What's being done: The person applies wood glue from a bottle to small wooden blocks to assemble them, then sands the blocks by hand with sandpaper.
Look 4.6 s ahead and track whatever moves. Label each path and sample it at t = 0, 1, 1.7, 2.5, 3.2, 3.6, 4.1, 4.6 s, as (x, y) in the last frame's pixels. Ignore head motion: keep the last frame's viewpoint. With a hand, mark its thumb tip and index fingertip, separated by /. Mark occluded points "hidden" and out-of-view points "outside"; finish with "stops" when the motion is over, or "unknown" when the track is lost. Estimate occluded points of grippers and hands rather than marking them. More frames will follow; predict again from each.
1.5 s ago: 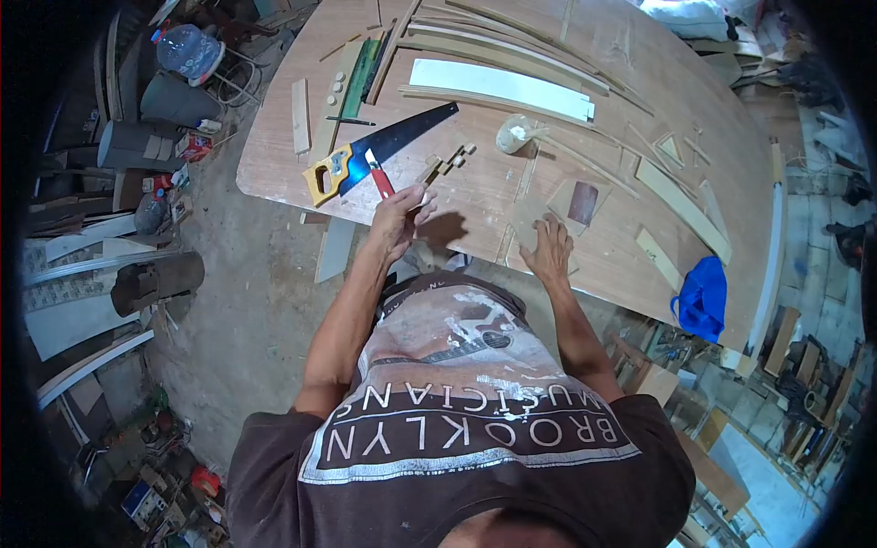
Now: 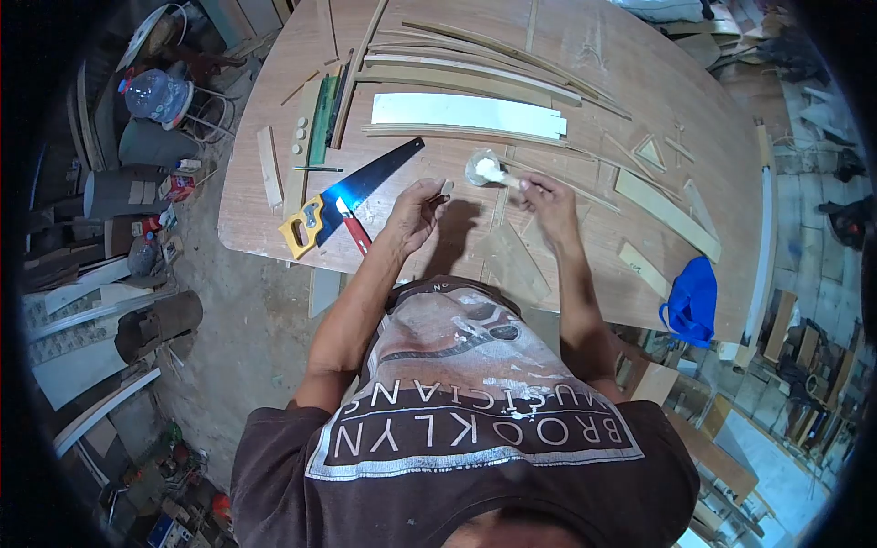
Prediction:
glue applicator stick: (503, 177) (483, 201) (498, 166) stops
small round wooden block: (447, 188) (455, 191) (429, 187) (397, 216) (423, 225) (422, 214) stops
left hand: (436, 181)/(440, 184) (443, 184)/(450, 186) (416, 182)/(425, 183) (387, 219)/(398, 208) (387, 217)/(391, 216) (401, 206)/(405, 200) stops
right hand: (523, 184)/(517, 177) (503, 201)/(499, 198) (513, 170)/(508, 161) (444, 216)/(443, 190) (418, 233)/(428, 221) (420, 223)/(426, 210) stops

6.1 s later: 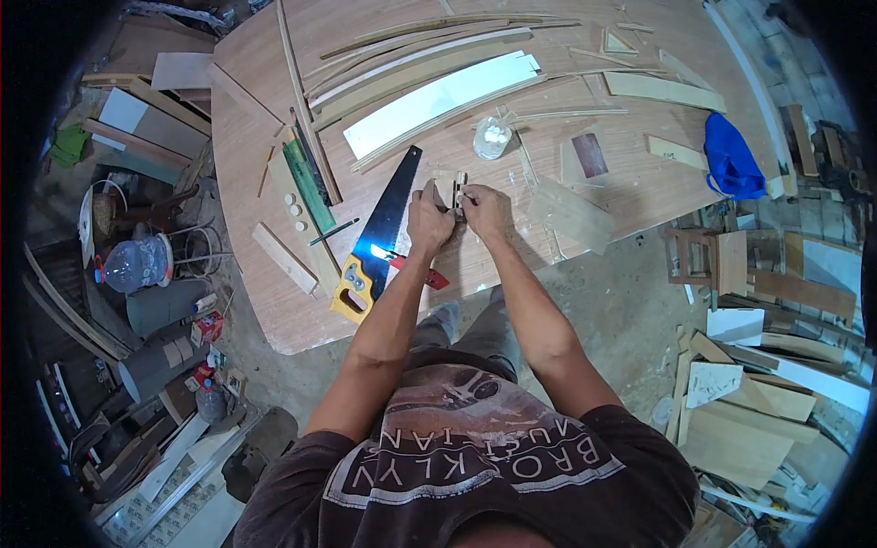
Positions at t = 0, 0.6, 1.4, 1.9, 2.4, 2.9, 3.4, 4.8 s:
left hand: (455, 212)/(432, 181) (457, 200)/(429, 178) (446, 192)/(429, 181) (442, 193)/(429, 187) (441, 193)/(429, 186) (390, 206)/(390, 201) (405, 259)/(402, 251) (302, 230)/(293, 228)
right hand: (463, 198)/(465, 189) (463, 181)/(465, 170) (468, 182)/(470, 172) (464, 200)/(467, 190) (466, 200)/(468, 190) (494, 218)/(498, 207) (488, 238)/(493, 220) (510, 250)/(516, 254)

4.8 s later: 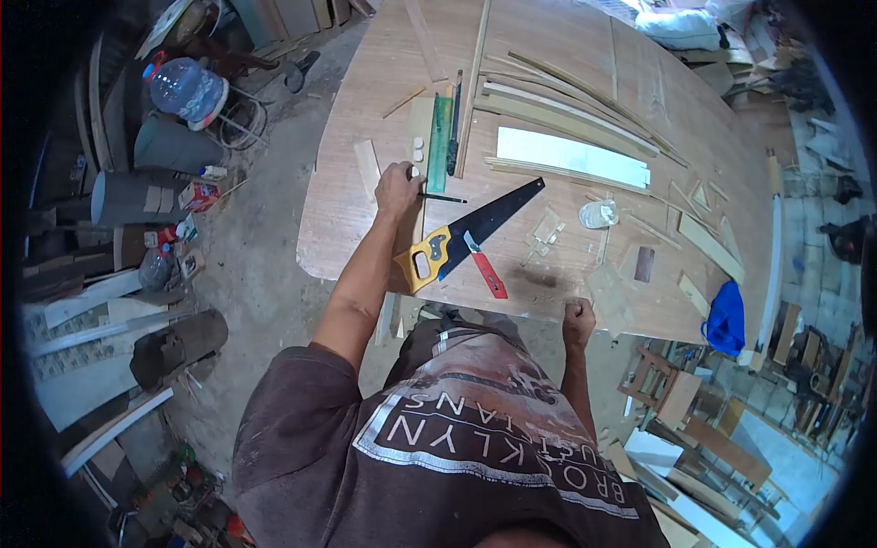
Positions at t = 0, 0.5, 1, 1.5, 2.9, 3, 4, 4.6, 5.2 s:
small round wooden block: (415, 170) (433, 189) (570, 236) (659, 301) (670, 299) (670, 296) (660, 294) (655, 293) (660, 287)
flat rectangular sanding block: (608, 296) (610, 304) (611, 290) (660, 267) (667, 286) (674, 271) (653, 305) (658, 270) (664, 293)
left hand: (420, 177)/(410, 170) (436, 194)/(436, 176) (571, 238)/(574, 227) (666, 307)/(669, 298) (674, 308)/(677, 294) (674, 307)/(677, 292) (666, 301)/(664, 294) (663, 299)/(662, 286) (663, 295)/(664, 283)
right hand: (571, 300)/(571, 305) (579, 299)/(602, 281) (610, 303)/(634, 280) (686, 280)/(690, 257) (696, 303)/(701, 276) (705, 287)/(705, 260) (681, 322)/(692, 290) (679, 285)/(697, 266) (694, 300)/(687, 276)

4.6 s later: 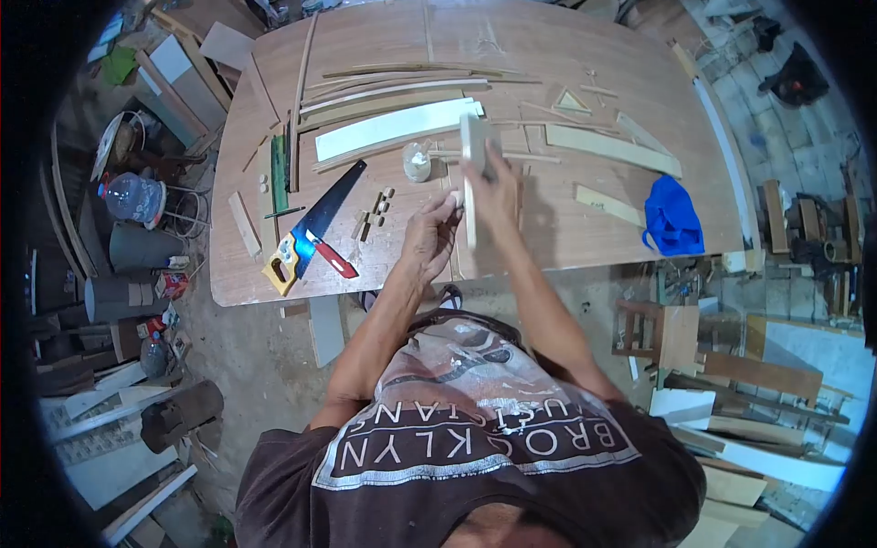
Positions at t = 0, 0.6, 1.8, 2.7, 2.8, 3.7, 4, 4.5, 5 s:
flat rectangular sanding block: (471, 178) (490, 196) (483, 179) (462, 207) (459, 181) (473, 154) (454, 169) (467, 162) (485, 161)
right hand: (461, 172)/(490, 143) (476, 173)/(479, 159) (475, 157)/(483, 142) (454, 191)/(467, 162) (451, 164)/(468, 141) (456, 142)/(467, 134) (442, 151)/(456, 140) (458, 140)/(458, 136) (477, 137)/(482, 121)

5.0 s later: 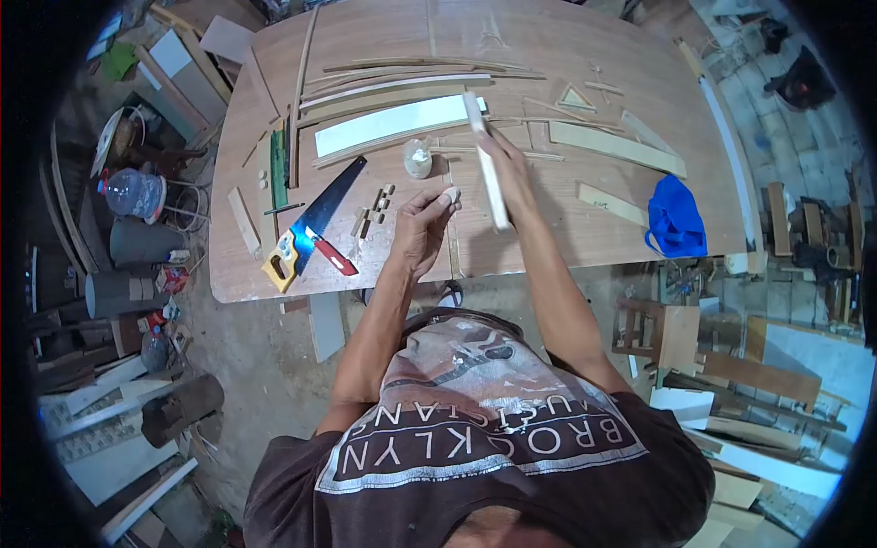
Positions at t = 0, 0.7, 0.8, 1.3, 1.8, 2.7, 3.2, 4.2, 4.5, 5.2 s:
small round wooden block: (451, 195) (445, 187) (439, 182) hidden hidden (434, 186) (441, 182) (427, 184) (426, 190) (413, 189)
flat rectangular sanding block: (486, 160) (481, 163) (463, 200) (458, 200) (450, 200) (447, 180) (459, 199) (470, 183) (461, 191) (449, 211)
left hand: (446, 198)/(450, 187) (437, 190)/(445, 174) (435, 187)/(443, 172) (442, 188)/(447, 177) (437, 190)/(443, 182) (432, 191)/(435, 182) (435, 185)/(440, 174) (420, 193)/(424, 175) (425, 202)/(424, 182) (408, 200)/(412, 179)
right hand: (479, 136)/(484, 120) (471, 140)/(472, 131) (451, 187)/(462, 156) (443, 196)/(464, 158) (430, 202)/(455, 158) (432, 167)/(454, 136) (449, 186)/(463, 156) (452, 167)/(464, 138) (438, 184)/(461, 149) (427, 204)/(440, 164)

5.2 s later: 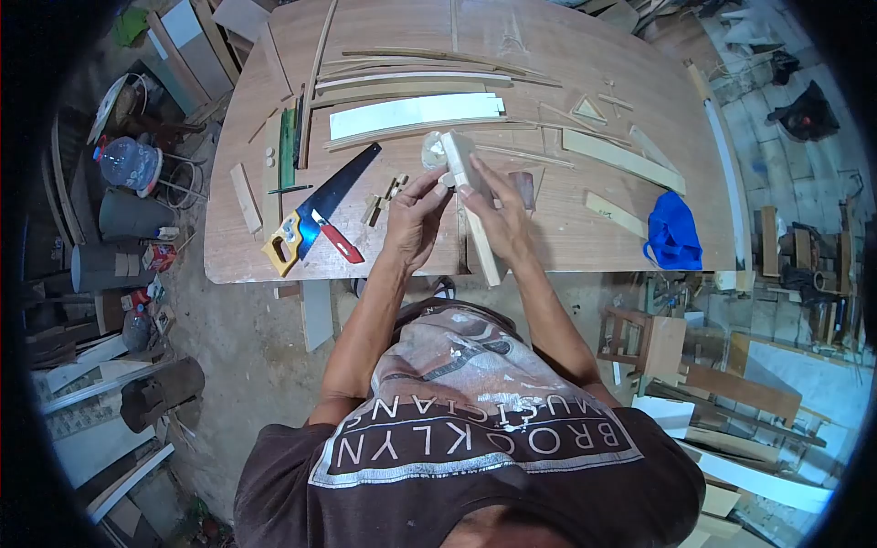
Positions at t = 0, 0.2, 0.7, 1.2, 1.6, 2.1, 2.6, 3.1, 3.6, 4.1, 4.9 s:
glue applicator stick: (436, 147) (436, 147) (436, 147) (436, 147) (436, 147) (436, 147) (437, 140) (451, 131) (454, 147) (450, 140) (414, 147)
small round wooden block: (447, 179) (443, 183) (451, 192) (458, 201) (395, 223) (341, 193) (342, 192) (387, 180) (422, 156) (423, 155) (407, 162)
flat rectangular sanding block: (471, 205) (468, 212) (471, 209) (473, 189) (493, 235) stops
left hand: (442, 189)/(445, 169) (445, 191)/(444, 174) (453, 202)/(449, 183) (460, 206)/(462, 195) (388, 225)/(394, 215) (330, 191)/(347, 185) (338, 192)/(344, 183) (375, 183)/(378, 180) (414, 154)/(423, 148) (414, 153)/(427, 145) (397, 159)/(411, 153)
right hand: (463, 195)/(477, 158) (462, 211)/(475, 169) (460, 205)/(469, 164) (466, 183)/(484, 152) (475, 243)/(488, 212) (462, 185)/(482, 159) (445, 139)/(449, 137) (484, 134)/(480, 135) (472, 155)/(468, 147) (469, 148)/(465, 140) (454, 161)/(440, 153)

